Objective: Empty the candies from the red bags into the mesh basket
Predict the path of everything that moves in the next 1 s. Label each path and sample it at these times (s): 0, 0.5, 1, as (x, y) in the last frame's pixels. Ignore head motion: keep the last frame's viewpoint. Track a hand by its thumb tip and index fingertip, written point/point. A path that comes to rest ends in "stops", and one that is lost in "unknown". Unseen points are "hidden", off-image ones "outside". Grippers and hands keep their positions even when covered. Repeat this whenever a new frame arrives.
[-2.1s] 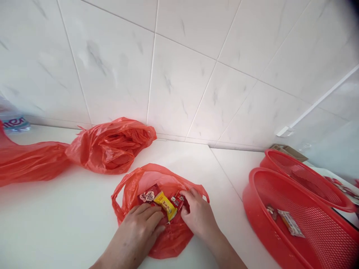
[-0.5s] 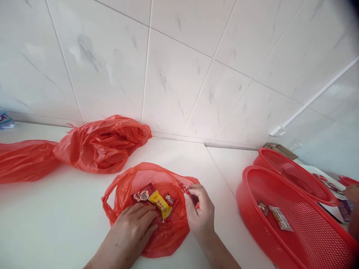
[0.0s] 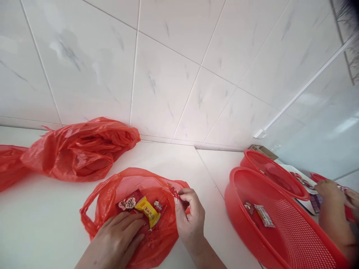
small red candy: (174, 192) (164, 197) (151, 205)
right hand: (178, 200)/(177, 203) (170, 205)/(171, 211) (162, 208)/(161, 210)

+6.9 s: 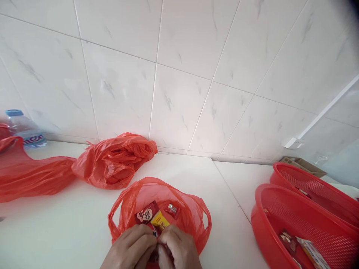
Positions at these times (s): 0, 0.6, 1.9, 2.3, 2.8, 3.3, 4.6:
red and white candy: hidden (158, 237) (158, 238) (158, 240) (178, 220) hidden (177, 218)
red snack packet: (155, 233) (153, 231) (154, 231) (155, 233) (157, 236) (151, 232) (144, 232)
left hand: (155, 245)/(157, 252) (151, 240)/(153, 250) (153, 241)/(157, 249) (153, 243)/(157, 252) (153, 241)/(157, 243) (147, 237)/(157, 221) (124, 215)/(112, 190)
right hand: (163, 244)/(160, 251) (163, 239)/(160, 245) (163, 240)/(160, 248) (164, 245)/(161, 253) (181, 217)/(180, 223) (167, 231)/(166, 218) (206, 217)/(215, 197)

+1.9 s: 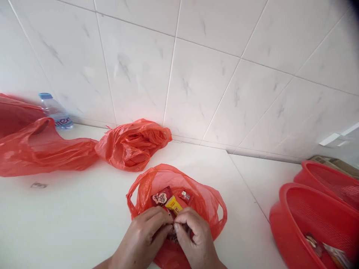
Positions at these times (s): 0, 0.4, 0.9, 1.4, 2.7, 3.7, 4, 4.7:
red plastic bag: (175, 202) (175, 202) (175, 202) (175, 202) (175, 202) hidden outside (180, 235)
red and white candy: (173, 222) (173, 223) (193, 208) hidden (191, 205) hidden hidden hidden
red snack packet: (169, 215) (170, 217) (172, 220) (166, 215) (160, 214) hidden hidden hidden
left hand: (168, 224)/(172, 232) (169, 226)/(173, 235) (168, 223)/(172, 226) (162, 219)/(172, 206) (142, 197)/(130, 172) (188, 147)/(200, 143) (213, 174)/(225, 156) (177, 177)/(178, 181)
right hand: (178, 224)/(175, 232) (179, 229)/(176, 236) (196, 205)/(194, 211) (182, 217)/(181, 205) (223, 209)/(233, 190) (319, 139)/(273, 153) (198, 176)/(203, 192) (206, 180)/(193, 191)

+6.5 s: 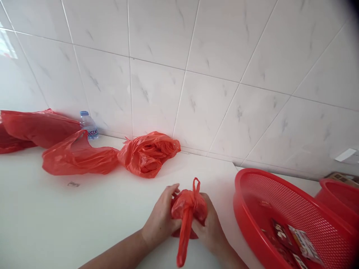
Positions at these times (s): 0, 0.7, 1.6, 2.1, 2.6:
red plastic bag: (188, 211) (190, 211) (6, 222) outside outside
red plastic bag: (77, 157) (77, 157) (77, 157) (89, 156) (97, 166)
right hand: (193, 209)/(193, 203) (201, 180)/(204, 190) (206, 182)/(200, 184) (203, 183)/(198, 189) (197, 193)/(195, 181)

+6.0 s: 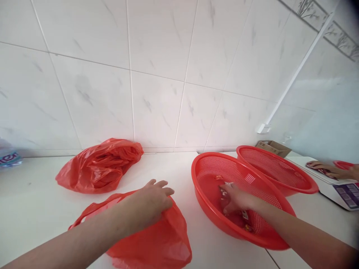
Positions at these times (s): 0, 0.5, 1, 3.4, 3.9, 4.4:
red plastic bag: (149, 235) (147, 229) (150, 227) (143, 227) (139, 227) (136, 227)
small dark red candy: hidden hidden hidden (204, 195) (205, 189) (206, 185)
left hand: (156, 211)/(161, 218) (170, 189)/(172, 186) (173, 187)/(180, 173) (107, 228)/(112, 223) unknown

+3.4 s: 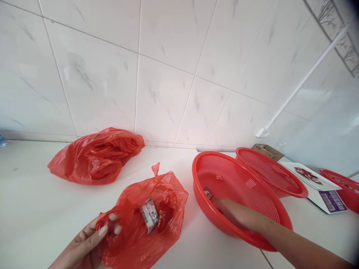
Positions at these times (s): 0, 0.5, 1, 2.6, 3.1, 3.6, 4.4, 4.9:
red plastic bag: (145, 223) (143, 223) (140, 223) (143, 223) (143, 221) (140, 226) (136, 222) (134, 205)
dark red snack packet: (239, 217) (239, 217) (239, 217) (226, 224) (222, 200) (217, 172) (108, 227) (108, 227)
small dark red candy: (208, 194) (209, 188) (210, 183) (136, 207) (136, 207) (136, 207) hidden hidden

